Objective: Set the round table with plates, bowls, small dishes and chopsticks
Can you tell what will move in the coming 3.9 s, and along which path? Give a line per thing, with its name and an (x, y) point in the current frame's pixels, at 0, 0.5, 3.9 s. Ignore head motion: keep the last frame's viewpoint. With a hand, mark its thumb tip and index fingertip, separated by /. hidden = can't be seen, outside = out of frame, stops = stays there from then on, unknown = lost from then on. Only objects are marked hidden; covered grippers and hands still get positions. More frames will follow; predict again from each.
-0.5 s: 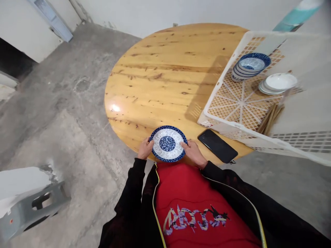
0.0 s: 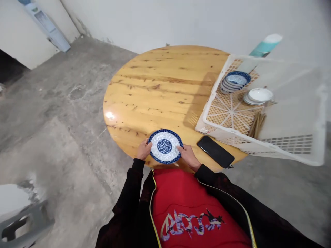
stack of blue and white plates: (165, 146) (168, 146) (166, 81)
left hand: (152, 142)/(154, 142) (154, 141)/(157, 139) (155, 85)/(155, 86)

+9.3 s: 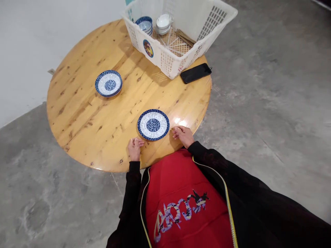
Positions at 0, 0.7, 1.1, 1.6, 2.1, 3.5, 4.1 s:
left hand: (137, 137)/(139, 140) (145, 134)/(144, 137) (146, 133)/(145, 136) (147, 132)/(145, 136) (136, 137)/(138, 139) (148, 150)/(149, 152) (104, 186)/(107, 186)
right hand: (173, 127)/(173, 130) (174, 127)/(175, 130) (174, 127)/(174, 130) (175, 128)/(175, 130) (189, 127)/(189, 129) (177, 131)/(175, 130) (129, 184)/(130, 182)

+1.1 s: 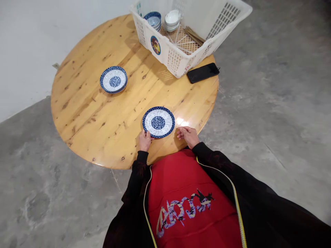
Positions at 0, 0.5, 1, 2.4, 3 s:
left hand: (149, 131)/(148, 134) (149, 131)/(148, 135) (138, 135)/(140, 137) (150, 148)/(151, 150) (105, 182)/(108, 182)
right hand: (177, 126)/(178, 130) (179, 127)/(179, 129) (193, 127)/(192, 129) (181, 130)/(179, 129) (131, 181)/(131, 179)

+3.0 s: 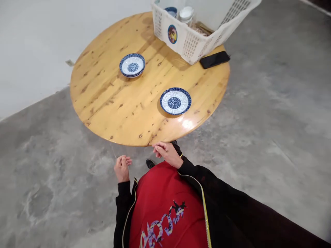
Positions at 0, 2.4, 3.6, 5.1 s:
blue and white plate: hidden (131, 67) (112, 114) (115, 112)
left hand: (124, 155)/(125, 157) (120, 70)/(122, 69) (101, 110)/(105, 108) (106, 108)/(111, 107)
right hand: (154, 146)/(153, 147) (143, 70)/(142, 70) (119, 118)/(119, 123) (122, 122)/(120, 124)

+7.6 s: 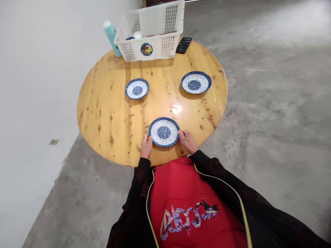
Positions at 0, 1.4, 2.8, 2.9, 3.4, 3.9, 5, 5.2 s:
left hand: (152, 136)/(153, 133) (154, 140)/(155, 145) (151, 137)/(152, 143) (148, 139)/(149, 144) (136, 152)/(138, 155) (153, 147)/(154, 151) (151, 146)/(153, 152) (147, 152)/(149, 156)
right hand: (179, 130)/(179, 136) (178, 137)/(178, 142) (181, 133)/(180, 139) (185, 134)/(185, 140) (200, 138)/(198, 139) (181, 134)/(183, 139) (183, 137)/(183, 140) (187, 141)/(188, 142)

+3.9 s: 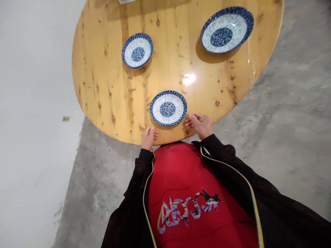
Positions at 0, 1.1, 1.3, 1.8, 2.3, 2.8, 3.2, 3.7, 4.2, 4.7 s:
left hand: (154, 127)/(155, 131) (152, 126)/(154, 132) (148, 132)/(150, 136) (118, 143)/(121, 146) (99, 152)/(101, 153) (86, 125)/(90, 127) (87, 100)/(91, 104) (105, 62)/(110, 63) (122, 49)/(127, 51) (122, 46)/(126, 46)
right hand: (187, 113)/(188, 118) (189, 116)/(189, 119) (193, 121)/(194, 122) (141, 139)/(145, 138) (112, 146)/(118, 144) (111, 121)/(117, 122) (120, 93)/(121, 95) (143, 75)/(146, 74) (146, 65)/(149, 66) (143, 61)/(143, 61)

